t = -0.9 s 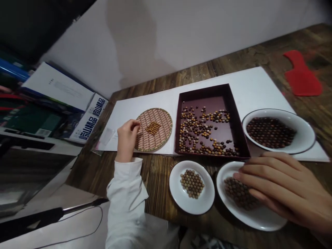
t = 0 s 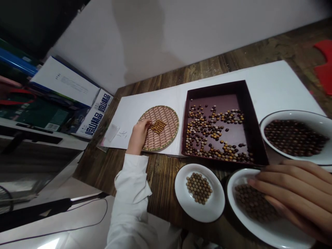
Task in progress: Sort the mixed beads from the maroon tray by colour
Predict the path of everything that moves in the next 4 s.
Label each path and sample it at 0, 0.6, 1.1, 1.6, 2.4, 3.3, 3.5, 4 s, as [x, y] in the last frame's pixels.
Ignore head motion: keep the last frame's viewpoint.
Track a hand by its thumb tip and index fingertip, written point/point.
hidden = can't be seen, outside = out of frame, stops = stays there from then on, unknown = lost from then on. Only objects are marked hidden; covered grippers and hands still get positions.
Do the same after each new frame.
dark red bead: hidden hidden hidden hidden hidden [318, 126] [325, 117] [284, 141]
left hand: [149, 125]/[153, 122] [149, 125]/[153, 121] [149, 122]/[145, 114] [153, 119]/[154, 125] [203, 172]/[213, 157] [197, 161]/[211, 160] [195, 158]/[208, 157] [195, 158]/[207, 157]
right hand: [266, 190]/[249, 186] [265, 191]/[249, 186] [265, 189]/[251, 187] [263, 190]/[248, 187] [260, 196]/[244, 188] [324, 133]/[324, 128] [331, 123]/outside [289, 142]/[284, 141]

